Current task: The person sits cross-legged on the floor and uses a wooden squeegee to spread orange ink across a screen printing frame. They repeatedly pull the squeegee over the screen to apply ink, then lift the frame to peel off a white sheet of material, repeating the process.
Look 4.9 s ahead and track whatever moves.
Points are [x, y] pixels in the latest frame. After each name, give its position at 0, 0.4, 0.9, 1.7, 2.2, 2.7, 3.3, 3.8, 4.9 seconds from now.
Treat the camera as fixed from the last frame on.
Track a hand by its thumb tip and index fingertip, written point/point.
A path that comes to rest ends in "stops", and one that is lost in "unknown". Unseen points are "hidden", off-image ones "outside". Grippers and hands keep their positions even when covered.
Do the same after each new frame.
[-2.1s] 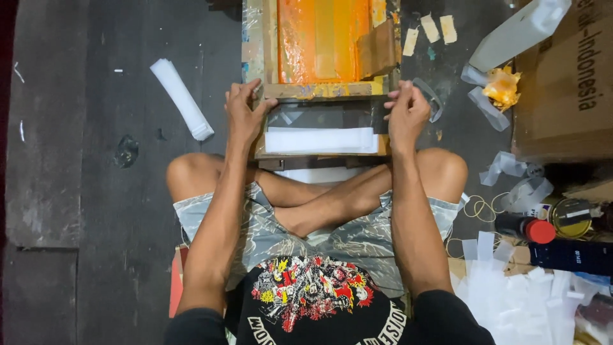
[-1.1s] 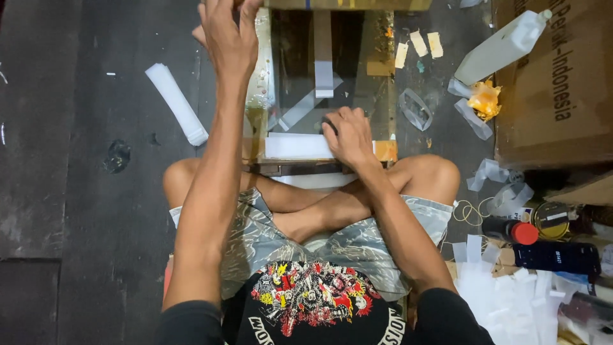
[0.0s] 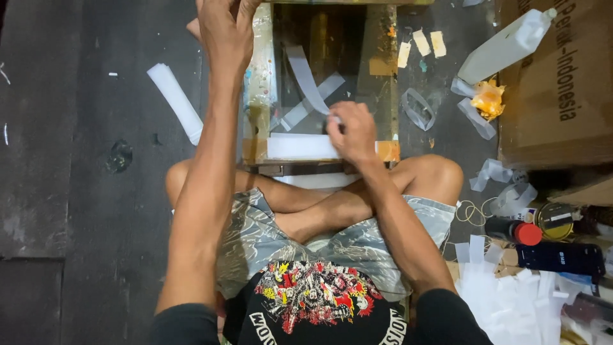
wooden screen printing frame with orange ink: [340, 2] [332, 36] [325, 50] [321, 83] stops
translucent white strip: [306, 81] [346, 124] [336, 81] [163, 85] [184, 105] [188, 102] hidden hidden hidden
stack of white strips: [318, 147] [318, 147] [318, 147] [318, 147] [318, 147] [318, 147] [318, 147] [321, 149] [326, 134]
left hand: outside/[258, 2] [272, 80]/[262, 69] [276, 106]/[267, 90] [172, 100]/[181, 102] [179, 120]/[184, 129] [188, 108]/[189, 111] [276, 131]/[274, 116] [294, 160]/[300, 140] [303, 143]/[291, 123]
right hand: [334, 117]/[330, 116] [407, 113]/[400, 116] [386, 86]/[379, 87] [188, 112]/[183, 109] [199, 123]/[207, 126] [207, 118]/[207, 122] [313, 128]/[311, 115] [331, 158]/[332, 136] [361, 140]/[361, 129]

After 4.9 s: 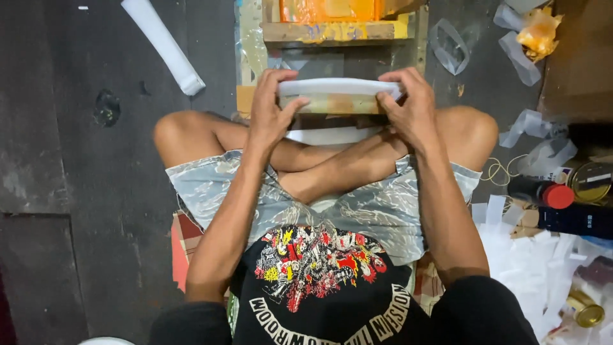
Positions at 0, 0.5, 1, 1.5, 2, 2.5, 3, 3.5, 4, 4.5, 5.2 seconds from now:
wooden screen printing frame with orange ink: [337, 16] [337, 16] [337, 16] [337, 16] [337, 16] [337, 16] [337, 16] outside outside outside outside
translucent white strip: hidden hidden hidden hidden hidden [339, 89] [325, 81] [361, 84] [351, 20] outside outside
left hand: [310, 99]/[297, 74] [295, 94]/[295, 66] [289, 93]/[296, 73] [290, 86]/[283, 72] [292, 85]/[288, 86] [298, 72]/[304, 72] [263, 50]/[275, 53] [273, 44]/[262, 24] outside outside outside
right hand: [380, 94]/[382, 80] [392, 101]/[385, 75] [388, 104]/[383, 75] [387, 87]/[393, 66] [386, 94]/[392, 74] [383, 80]/[391, 55] [362, 101]/[361, 84] [424, 93]/[403, 95] [388, 60]/[396, 47] [332, 65]/[340, 42] [319, 47]/[326, 30]

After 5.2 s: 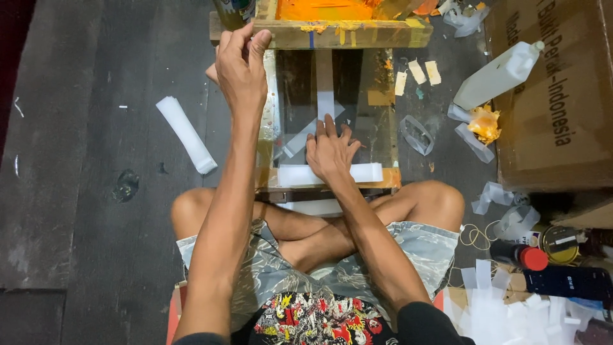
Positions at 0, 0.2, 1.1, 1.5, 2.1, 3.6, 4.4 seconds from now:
wooden screen printing frame with orange ink: [337, 19] [338, 18] [339, 18] [340, 19] [331, 57] [323, 66] [323, 66]
wooden squeegee: [397, 8] [397, 8] [397, 8] [397, 8] [397, 8] [327, 30] [331, 70]
translucent white strip: [325, 88] [324, 88] [325, 87] [326, 87] [328, 116] hidden hidden
left hand: [266, 34]/[259, 26] [266, 32]/[259, 25] [266, 32]/[262, 28] [266, 33]/[262, 28] [278, 98]/[265, 91] [284, 81]/[272, 71] [278, 81]/[270, 74]
right hand: [312, 135]/[317, 123] [315, 140]/[320, 126] [316, 139]/[320, 126] [316, 141]/[321, 123] [333, 158]/[327, 149] [326, 52]/[325, 46] [334, 95]/[328, 89]

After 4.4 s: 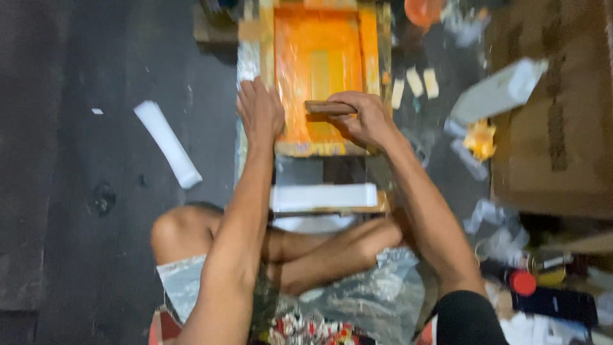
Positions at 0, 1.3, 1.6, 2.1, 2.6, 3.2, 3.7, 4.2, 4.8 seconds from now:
wooden squeegee: [330, 108] [326, 51] [323, 92] [325, 137] [317, 69] [325, 129] [314, 60] [321, 144] [319, 56]
right hand: [330, 113]/[324, 105] [329, 62]/[318, 52] [324, 96]/[319, 87] [339, 138]/[322, 125] [323, 76]/[315, 65] [325, 137]/[324, 122] [321, 69]/[316, 62] [332, 144]/[323, 130] [320, 67]/[313, 56]

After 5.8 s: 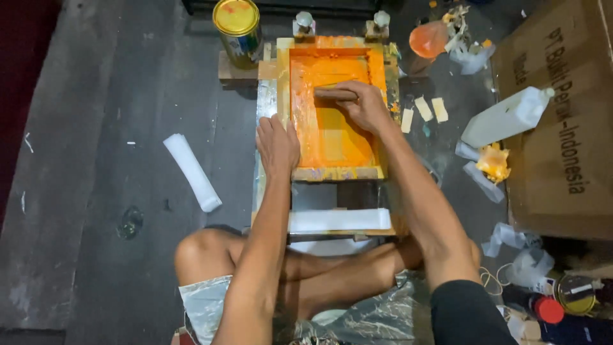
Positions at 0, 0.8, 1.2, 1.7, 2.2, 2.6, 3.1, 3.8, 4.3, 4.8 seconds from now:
wooden squeegee: [336, 94] [339, 164] [333, 93] [339, 165] [337, 107] [334, 119] [339, 167] [334, 138] [339, 138] [333, 124]
right hand: [340, 101]/[332, 90] [347, 168]/[337, 156] [341, 98]/[331, 91] [352, 170]/[337, 160] [347, 114]/[335, 101] [341, 121]/[328, 114] [346, 169]/[335, 160] [334, 141]/[328, 136] [341, 142]/[334, 132] [343, 127]/[325, 117]

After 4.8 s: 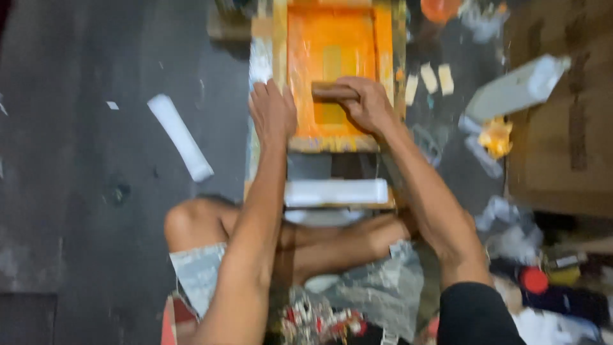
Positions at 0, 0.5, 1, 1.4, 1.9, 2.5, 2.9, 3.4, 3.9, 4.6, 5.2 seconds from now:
wooden squeegee: [335, 92] [342, 113] [335, 73] [338, 137] [333, 59] [336, 137] [334, 60] [334, 112] [336, 96] [333, 126] [382, 107]
right hand: [346, 96]/[327, 84] [347, 117]/[337, 107] [342, 75]/[330, 65] [351, 143]/[336, 128] [339, 64]/[324, 53] [352, 143]/[334, 128] [347, 70]/[332, 55] [334, 116]/[329, 105] [339, 101]/[335, 88] [343, 128]/[328, 120] [383, 110]/[382, 117]

